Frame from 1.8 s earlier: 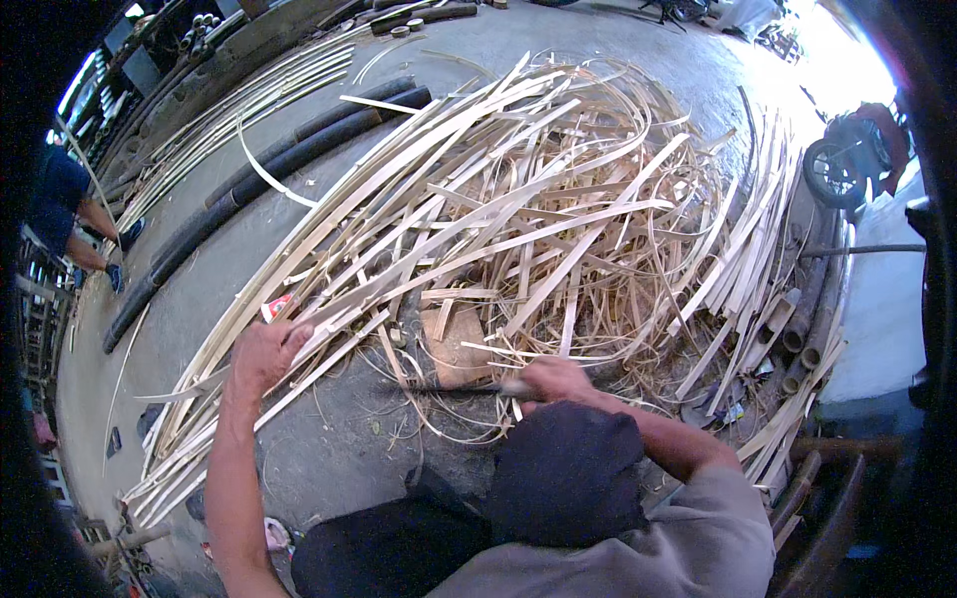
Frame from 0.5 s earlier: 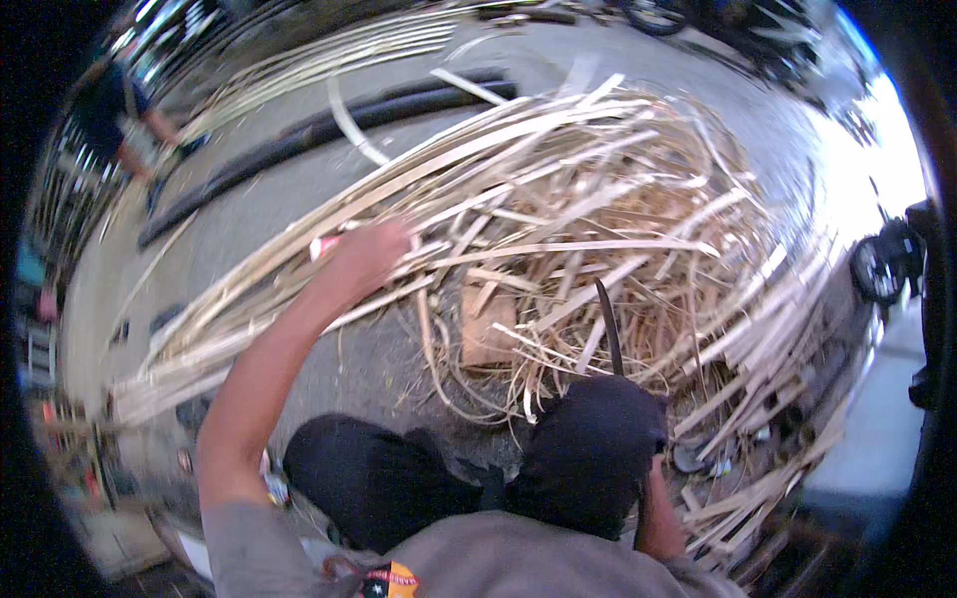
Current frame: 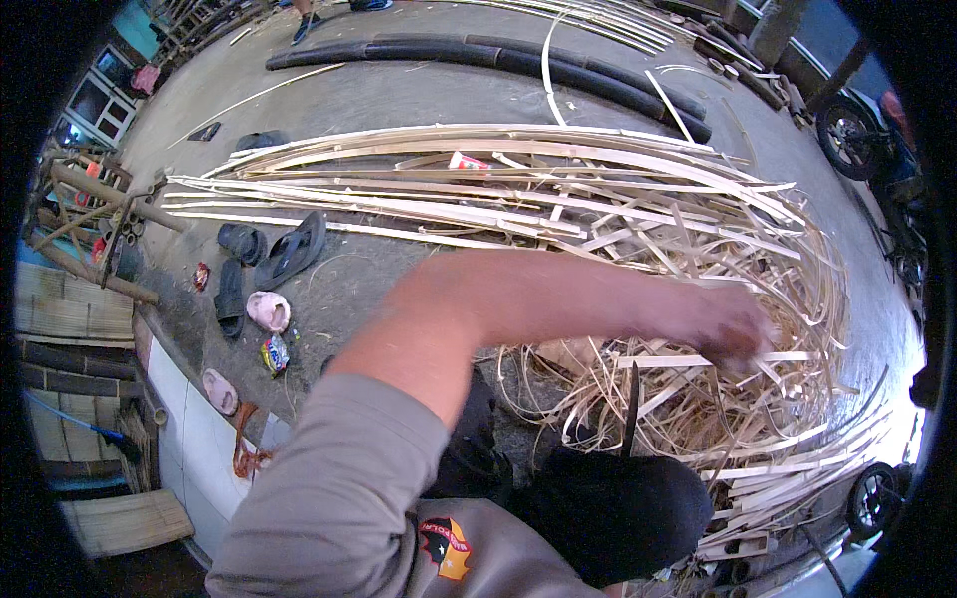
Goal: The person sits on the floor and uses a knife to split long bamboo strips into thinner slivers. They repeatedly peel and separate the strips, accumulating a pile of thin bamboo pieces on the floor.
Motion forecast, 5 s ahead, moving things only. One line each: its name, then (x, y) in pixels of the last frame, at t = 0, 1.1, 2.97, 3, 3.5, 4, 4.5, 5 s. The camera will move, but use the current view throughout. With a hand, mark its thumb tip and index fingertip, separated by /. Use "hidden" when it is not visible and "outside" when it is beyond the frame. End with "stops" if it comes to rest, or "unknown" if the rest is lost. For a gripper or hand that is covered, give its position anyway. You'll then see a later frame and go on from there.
long knife with wooden handle: (631, 411) (627, 358) (672, 355) (671, 358) (681, 367) (668, 352) (661, 348) (653, 343)
long pale bamboo strip: hidden (397, 196) (635, 325) (641, 328) (657, 331) (642, 334) stops
left hand: (738, 364)/(743, 353) (497, 218)/(475, 217) (642, 327)/(626, 325) (653, 332)/(636, 330) (662, 334)/(644, 336) (651, 331)/(632, 338) (644, 332)/(629, 340) (645, 336)/(628, 343)
right hand: (619, 465)/(629, 464) (618, 403)/(621, 398) (658, 373)/(657, 357) (659, 376)/(660, 359) (674, 383)/(667, 375) (661, 373)/(651, 362) (657, 371)/(646, 354) (647, 368)/(641, 355)

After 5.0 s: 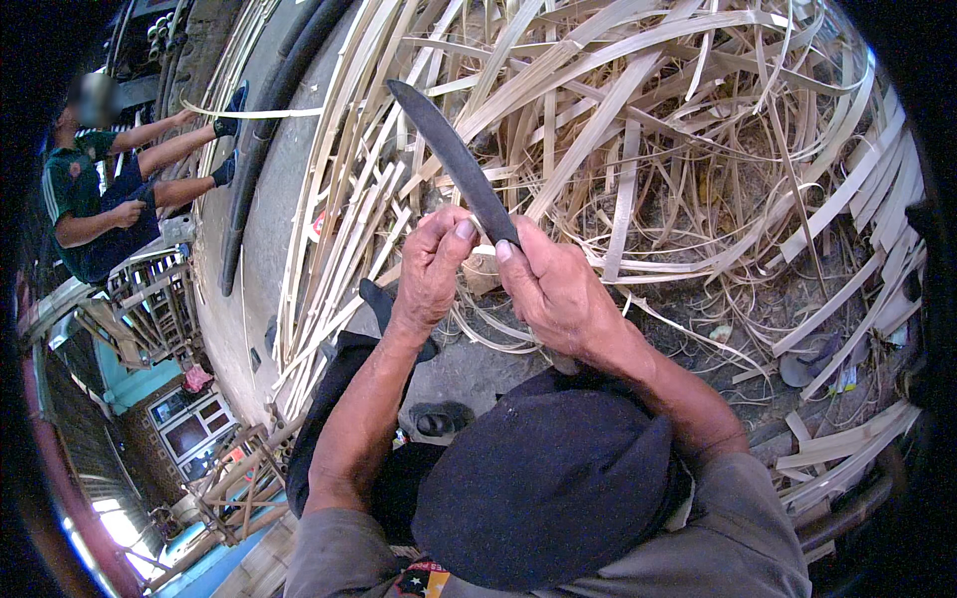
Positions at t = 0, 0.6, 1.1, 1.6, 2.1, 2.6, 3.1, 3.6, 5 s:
long knife with wooden handle: (489, 212) (485, 209) (486, 193) (459, 170) (465, 164) (444, 170) (498, 164) (491, 168) (492, 183)
long pale bamboo strip: (476, 227) (477, 227) (482, 213) (479, 217) (470, 215) (471, 199) (492, 175) (504, 136) (497, 113)
left hand: (468, 224)/(476, 240) (477, 221)/(492, 218) (478, 207)/(490, 221) (470, 205)/(461, 237) (465, 191)/(463, 223) (457, 195)/(460, 227) (444, 160)/(428, 168) (503, 110)/(464, 130) (482, 103)/(464, 121)
right hand: (507, 250)/(497, 236) (499, 251)/(513, 241) (498, 230)/(508, 219) (490, 243)/(497, 227) (471, 225)/(480, 199) (474, 236)/(485, 195) (499, 203)/(510, 177) (473, 181)/(473, 183) (492, 203)/(493, 217)

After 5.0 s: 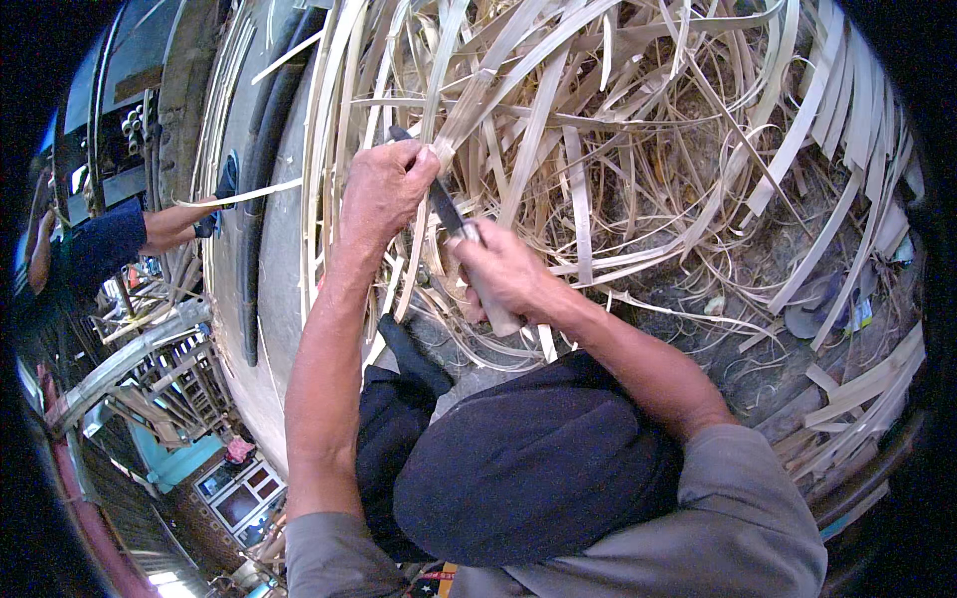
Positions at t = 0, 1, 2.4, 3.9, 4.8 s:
long knife with wooden handle: (452, 221) (436, 239) (434, 252) (445, 235) (444, 259)
long pale bamboo strip: (441, 155) (416, 175) (424, 186) (423, 167) (428, 169)
left hand: (424, 151)/(414, 171) (411, 169)/(393, 191) (411, 173)/(390, 189) (409, 153)/(400, 185) (418, 164)/(403, 187)
right hand: (454, 239)/(461, 251) (444, 270)/(456, 254) (442, 255)/(445, 252) (448, 239)/(444, 250) (447, 264)/(455, 262)

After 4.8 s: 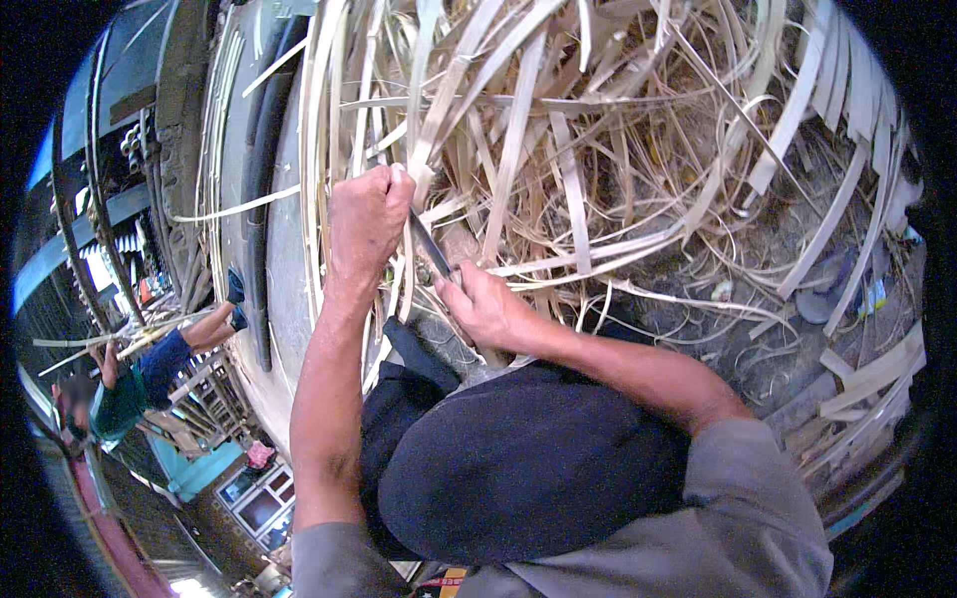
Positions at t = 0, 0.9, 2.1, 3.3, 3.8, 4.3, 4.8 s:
long knife with wooden handle: (437, 257) (426, 252) (371, 258) (265, 367) (236, 293) (205, 368) (160, 428)
long pale bamboo strip: (414, 167) (405, 184) (353, 211) (227, 322) (203, 352) (126, 380) (87, 446)
left hand: (403, 163)/(391, 187) (386, 181)/(375, 202) (305, 179)/(330, 217) (120, 245)/(174, 300) (78, 350)/(119, 355) (44, 327)/(77, 344) unknown
right hand: (440, 263)/(449, 259) (435, 262)/(445, 282) (361, 276)/(365, 280) (277, 386)/(297, 383) (230, 301)/(230, 303) (208, 390)/(201, 358) (172, 454)/(174, 424)

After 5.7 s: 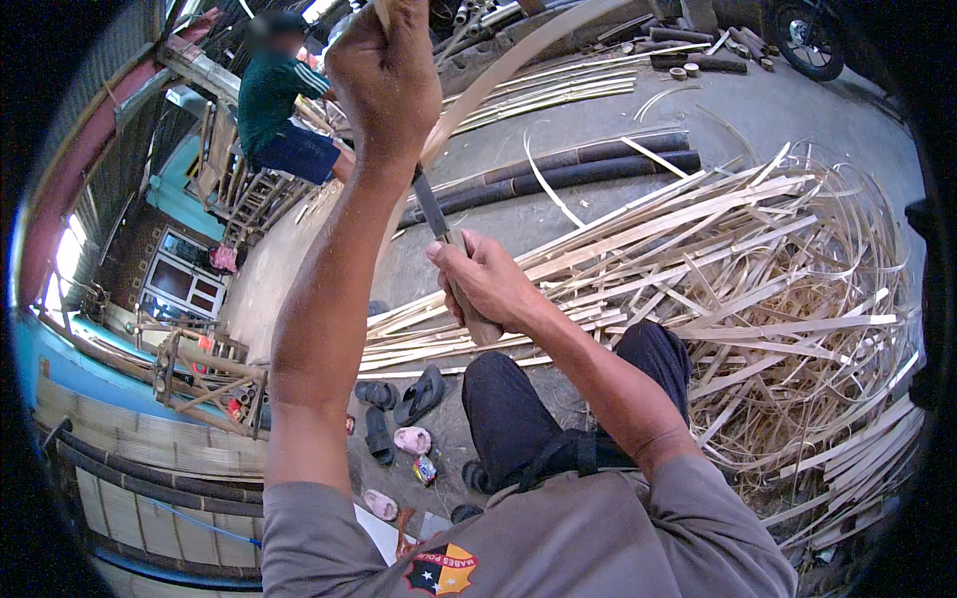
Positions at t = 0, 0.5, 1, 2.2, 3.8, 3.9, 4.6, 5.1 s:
long knife with wooden handle: (438, 224) (433, 248) (432, 215) (473, 133) (408, 276) (409, 273) (403, 260) (391, 258)
long pale bamboo strip: (434, 142) (420, 173) (465, 145) (395, 200) (351, 187) (351, 186) (351, 189) (343, 186)
left hand: outside/(411, 52) outside/(413, 22) (464, 112)/(451, 147) (234, 59)/(282, 89) (244, 73)/(289, 112) (235, 83)/(284, 119) (326, 21)/(331, 68) (216, 78)/(260, 112)
right hand: (435, 249)/(448, 270) (429, 268)/(440, 280) (406, 231)/(405, 207) (458, 156)/(458, 153) (404, 299)/(420, 311) (404, 290)/(420, 306) (408, 290)/(431, 301) (394, 282)/(410, 306)

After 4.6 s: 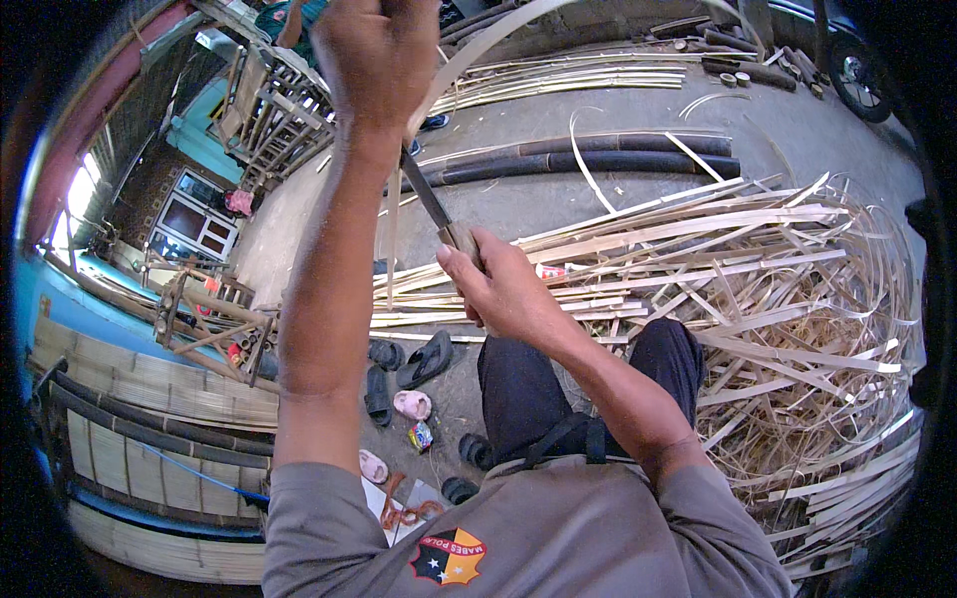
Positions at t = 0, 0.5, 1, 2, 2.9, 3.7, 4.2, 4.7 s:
long knife with wooden handle: (441, 221) (431, 218) (446, 219) (446, 225) (468, 169) (377, 223) (450, 163) (508, 124)
long pale bamboo strip: (408, 135) (397, 131) (409, 130) (448, 138) (413, 211) (333, 180) (392, 178) (389, 246)
left hand: outside/(404, 1) outside/(312, 39) outside/(336, 37) (440, 53)/(435, 98) (256, 110)/(290, 141) unknown
right hand: (443, 253)/(464, 268) (432, 243)/(443, 270) (448, 244)/(461, 271) (436, 241)/(435, 237) (451, 186)/(447, 185) (338, 215)/(360, 225) (391, 139)/(408, 159) (500, 124)/(479, 133)

